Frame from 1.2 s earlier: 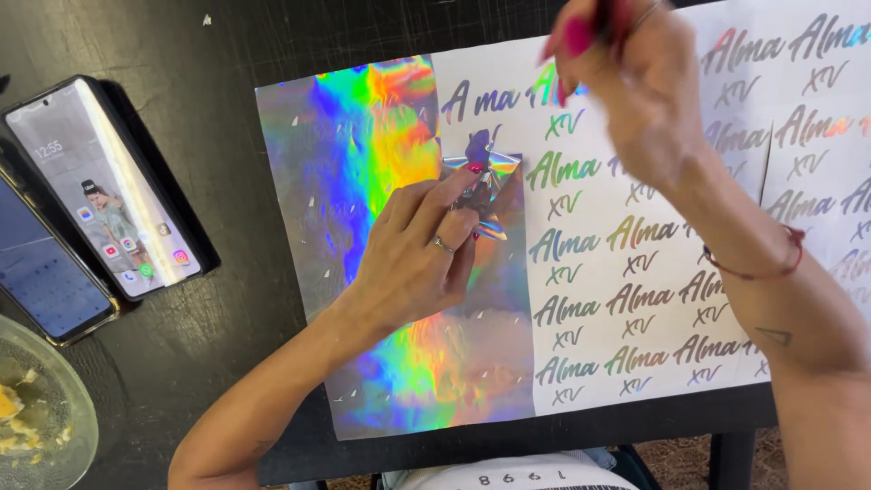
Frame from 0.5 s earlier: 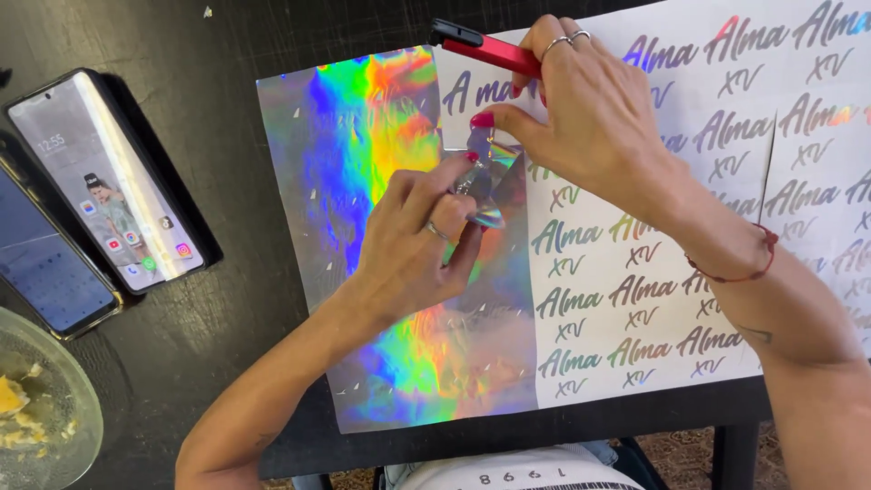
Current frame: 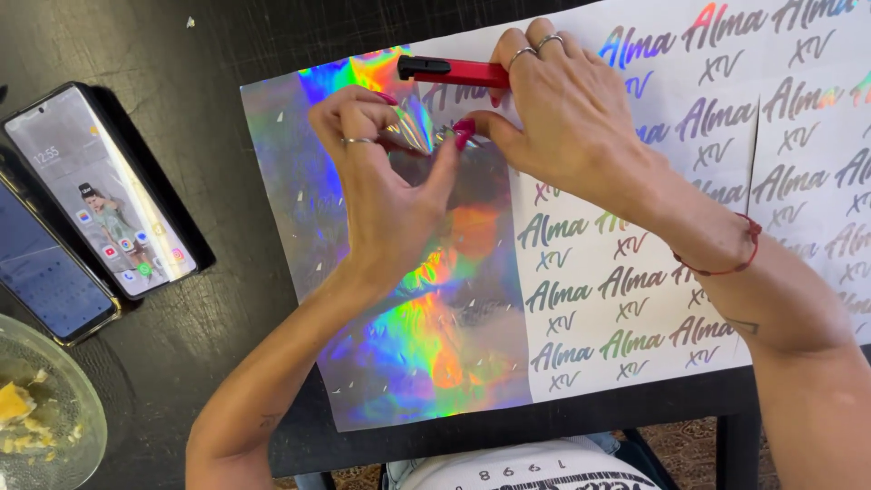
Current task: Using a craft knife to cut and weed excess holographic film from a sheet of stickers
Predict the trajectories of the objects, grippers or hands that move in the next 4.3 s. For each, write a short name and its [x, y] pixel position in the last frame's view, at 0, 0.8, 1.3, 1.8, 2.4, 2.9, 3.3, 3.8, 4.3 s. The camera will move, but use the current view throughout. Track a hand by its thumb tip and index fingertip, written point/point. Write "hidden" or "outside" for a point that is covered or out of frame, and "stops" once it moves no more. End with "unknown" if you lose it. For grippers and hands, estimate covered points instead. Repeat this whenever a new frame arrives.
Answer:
red craft knife: [465, 72] [465, 75] [461, 87] [451, 104] [452, 95] [657, 68] [595, 91] [590, 72] [624, 63]
holographic film scrap: [419, 132] [423, 137] [461, 157] [460, 162] [493, 321] [266, 245] [341, 111] [365, 44] [362, 31]
left hand: [454, 140]/[399, 136] [424, 161]/[401, 139] [451, 182]/[446, 176] [452, 211]/[472, 203] [504, 374]/[497, 402] [329, 294]/[325, 276] [374, 106]/[342, 96] [482, 123]/[388, 51] [459, 96]/[388, 44]
right hand: [472, 118]/[511, 73] [472, 102]/[509, 77] [454, 106]/[504, 89] [460, 106]/[492, 99] [464, 93]/[499, 99] outside/[608, 57] [619, 55]/[568, 81] [567, 67]/[552, 75] [589, 52]/[574, 74]

